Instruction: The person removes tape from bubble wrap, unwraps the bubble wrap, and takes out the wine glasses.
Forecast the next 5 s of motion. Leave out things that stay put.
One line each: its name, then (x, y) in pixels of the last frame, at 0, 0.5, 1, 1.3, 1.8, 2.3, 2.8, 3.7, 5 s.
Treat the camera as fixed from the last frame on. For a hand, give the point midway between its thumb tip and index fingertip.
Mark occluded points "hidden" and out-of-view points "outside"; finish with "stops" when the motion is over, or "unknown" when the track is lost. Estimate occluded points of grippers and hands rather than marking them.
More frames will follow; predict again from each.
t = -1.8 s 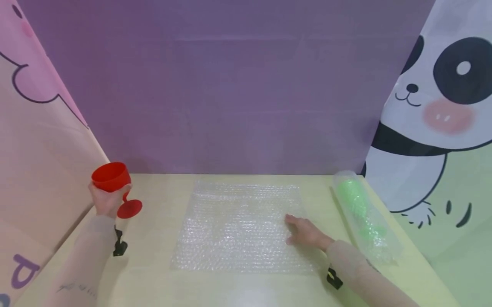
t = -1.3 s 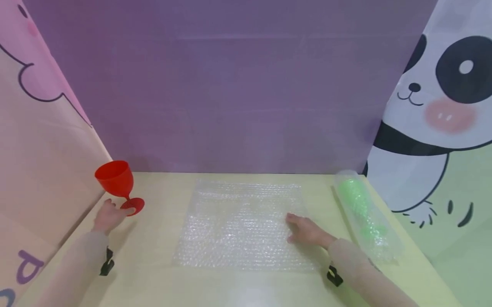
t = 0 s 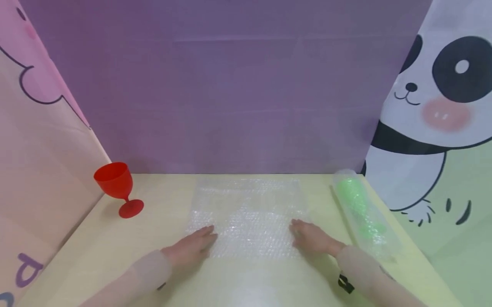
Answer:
clear bubble wrap sheet: (363, 215) (363, 215) (363, 215) (363, 215) (363, 215) (362, 215) (355, 215) (352, 214) (283, 219)
green plastic wine glass: (357, 205) (357, 205) (357, 205) (357, 205) (357, 205) (357, 206) (349, 205) (345, 204) (278, 207)
left hand: (215, 243) (218, 233) (218, 232) (218, 232) (222, 225) (227, 229) (227, 234) (227, 231) (259, 221)
right hand: (293, 234) (293, 225) (293, 224) (308, 212) (373, 197) (373, 208) (363, 212) (356, 213) (289, 217)

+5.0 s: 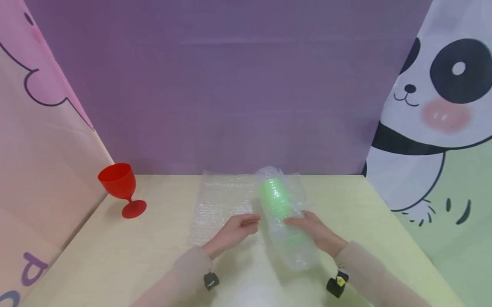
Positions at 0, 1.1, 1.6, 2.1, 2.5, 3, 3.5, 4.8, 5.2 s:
clear bubble wrap sheet: (284, 218) (265, 224) (260, 231) (257, 234) stops
green plastic wine glass: (280, 207) (263, 213) (258, 218) (254, 221) stops
left hand: (261, 221) (258, 221) (253, 226) (252, 233) (247, 224) (261, 215) stops
right hand: (290, 217) (276, 218) (272, 223) (267, 229) (268, 230) (268, 229) (268, 221) (262, 218) (263, 219)

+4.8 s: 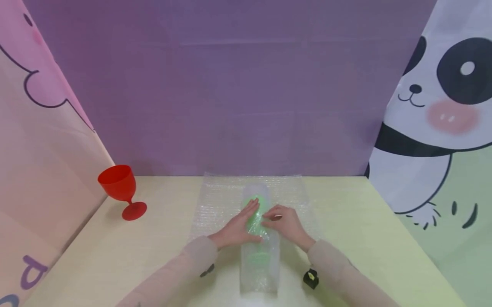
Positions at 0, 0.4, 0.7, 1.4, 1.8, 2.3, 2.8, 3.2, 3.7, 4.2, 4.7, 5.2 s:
clear bubble wrap sheet: (259, 239) (259, 239) (258, 239) (258, 239) (258, 239) (258, 238) (259, 239) (255, 238) (257, 238) (262, 239) (266, 240) (270, 240)
right hand: (262, 221) (264, 221) (264, 221) (264, 219) (265, 218) (267, 217) (268, 216) (263, 214) (264, 216) (271, 220) (289, 222) (302, 226)

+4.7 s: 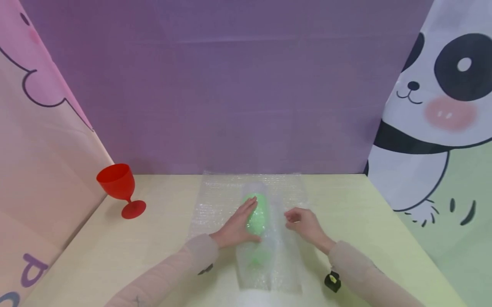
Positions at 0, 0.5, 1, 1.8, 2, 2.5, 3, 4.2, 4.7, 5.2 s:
clear bubble wrap sheet: (264, 238) (268, 238) (268, 238) (268, 239) (267, 239) (263, 238) (260, 239) (260, 239) (255, 238) (252, 238)
green plastic wine glass: (257, 223) hidden hidden (258, 224) (256, 224) (247, 224) (244, 224) (242, 224) (238, 223) (233, 222)
right hand: (287, 220) (300, 224) (290, 229) (278, 236) stops

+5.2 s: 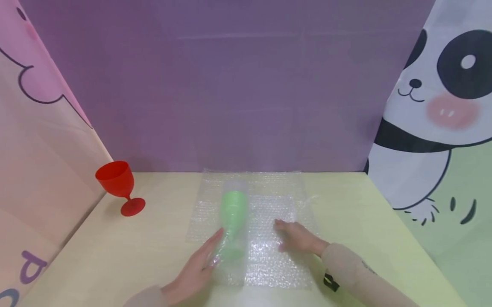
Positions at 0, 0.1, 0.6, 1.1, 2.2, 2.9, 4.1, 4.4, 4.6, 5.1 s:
clear bubble wrap sheet: (252, 236) (251, 236) (248, 235) (246, 235) (244, 236) (241, 236) (236, 237) stops
green plastic wine glass: (233, 221) (232, 221) (228, 219) (224, 219) stops
left hand: (221, 244) (218, 244) (206, 243) (201, 241) (205, 249) (191, 244) (155, 248) (159, 244) (175, 244) (180, 244)

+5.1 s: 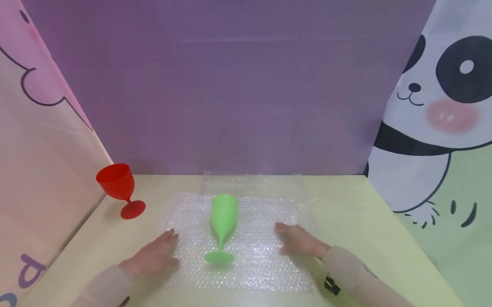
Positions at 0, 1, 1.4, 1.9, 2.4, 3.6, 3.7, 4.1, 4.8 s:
green plastic wine glass: (223, 224) (223, 224) (223, 224) (225, 224) (223, 224) (208, 212) (204, 210) (171, 199) (110, 201)
left hand: (180, 247) (197, 210) (221, 209) (230, 209) (228, 209) (210, 191) (205, 189) (170, 179) (105, 185)

